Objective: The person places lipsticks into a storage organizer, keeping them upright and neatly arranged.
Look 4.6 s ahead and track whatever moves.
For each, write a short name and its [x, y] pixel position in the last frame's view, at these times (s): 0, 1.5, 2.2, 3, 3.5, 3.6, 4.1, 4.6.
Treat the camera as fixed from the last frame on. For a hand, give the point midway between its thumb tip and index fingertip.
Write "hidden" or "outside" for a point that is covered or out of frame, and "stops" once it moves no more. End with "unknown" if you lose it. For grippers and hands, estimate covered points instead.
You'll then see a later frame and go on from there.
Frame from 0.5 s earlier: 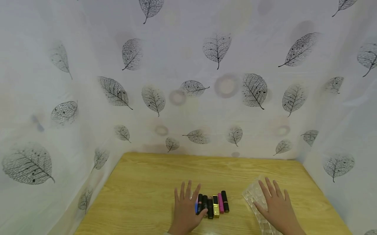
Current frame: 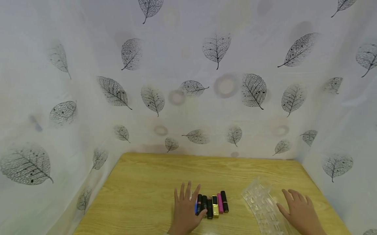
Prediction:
left hand: [204, 198] [199, 198] [191, 195] stops
right hand: [280, 200] [288, 212] stops

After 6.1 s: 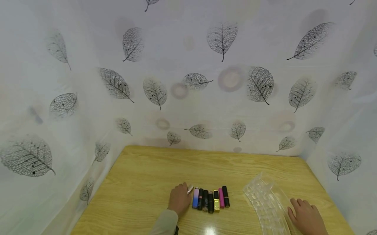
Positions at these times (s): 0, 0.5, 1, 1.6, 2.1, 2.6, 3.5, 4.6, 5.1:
slim metallic rose-gold lipstick: [190, 191] [190, 187] [195, 187] [202, 189] [205, 189] [207, 189] [210, 191] stops
left hand: [188, 193] [190, 189] [195, 188] [203, 190] [206, 190] [208, 190] stops
right hand: [291, 208] [291, 207] [291, 208] [291, 205] [282, 190] [258, 184] [215, 191] [216, 193] [214, 195]

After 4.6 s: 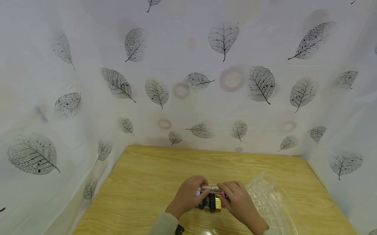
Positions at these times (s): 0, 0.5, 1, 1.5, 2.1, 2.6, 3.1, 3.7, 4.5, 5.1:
slim metallic rose-gold lipstick: [211, 189] [212, 191] [213, 189] [214, 187] [215, 186] [215, 185] stops
left hand: [210, 189] [211, 190] [214, 184] [216, 181] [217, 182] [217, 180] [218, 181] [218, 180] [222, 183] [222, 183]
right hand: [217, 191] [215, 194] [217, 196] [217, 194] [215, 194] [216, 194] [217, 193] [224, 192] [278, 195] [295, 209]

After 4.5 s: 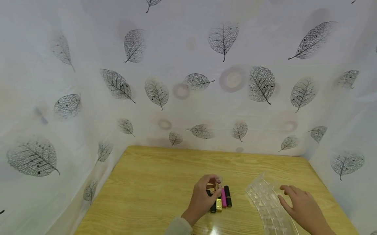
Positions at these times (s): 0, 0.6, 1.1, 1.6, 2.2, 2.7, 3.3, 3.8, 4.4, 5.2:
slim metallic rose-gold lipstick: [218, 185] [218, 185] [224, 184] [238, 179] [247, 178] [253, 176] [258, 177] stops
left hand: [222, 184] [222, 184] [227, 184] [242, 177] [251, 177] [257, 177] [262, 177] [261, 178] stops
right hand: [279, 196] [296, 210] stops

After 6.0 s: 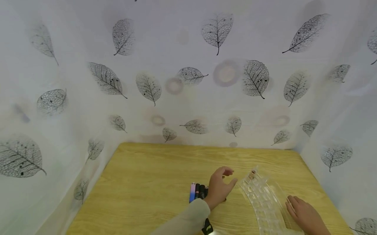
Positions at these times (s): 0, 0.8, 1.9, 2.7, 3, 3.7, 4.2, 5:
left hand: [236, 175] [193, 184] [196, 187] [193, 187] [194, 187] [195, 182] [216, 179] [224, 185]

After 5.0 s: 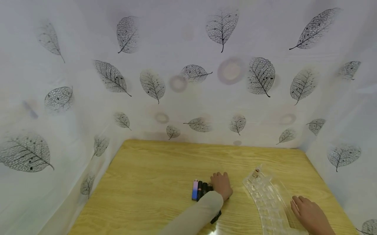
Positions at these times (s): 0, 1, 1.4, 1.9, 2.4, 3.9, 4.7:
black lipstick with thin gold band: hidden [236, 182] [236, 182] [239, 185] [244, 178] [261, 175] [262, 179]
left hand: [228, 183] [238, 183] [239, 183] [243, 184] [247, 177] [265, 175] [264, 180]

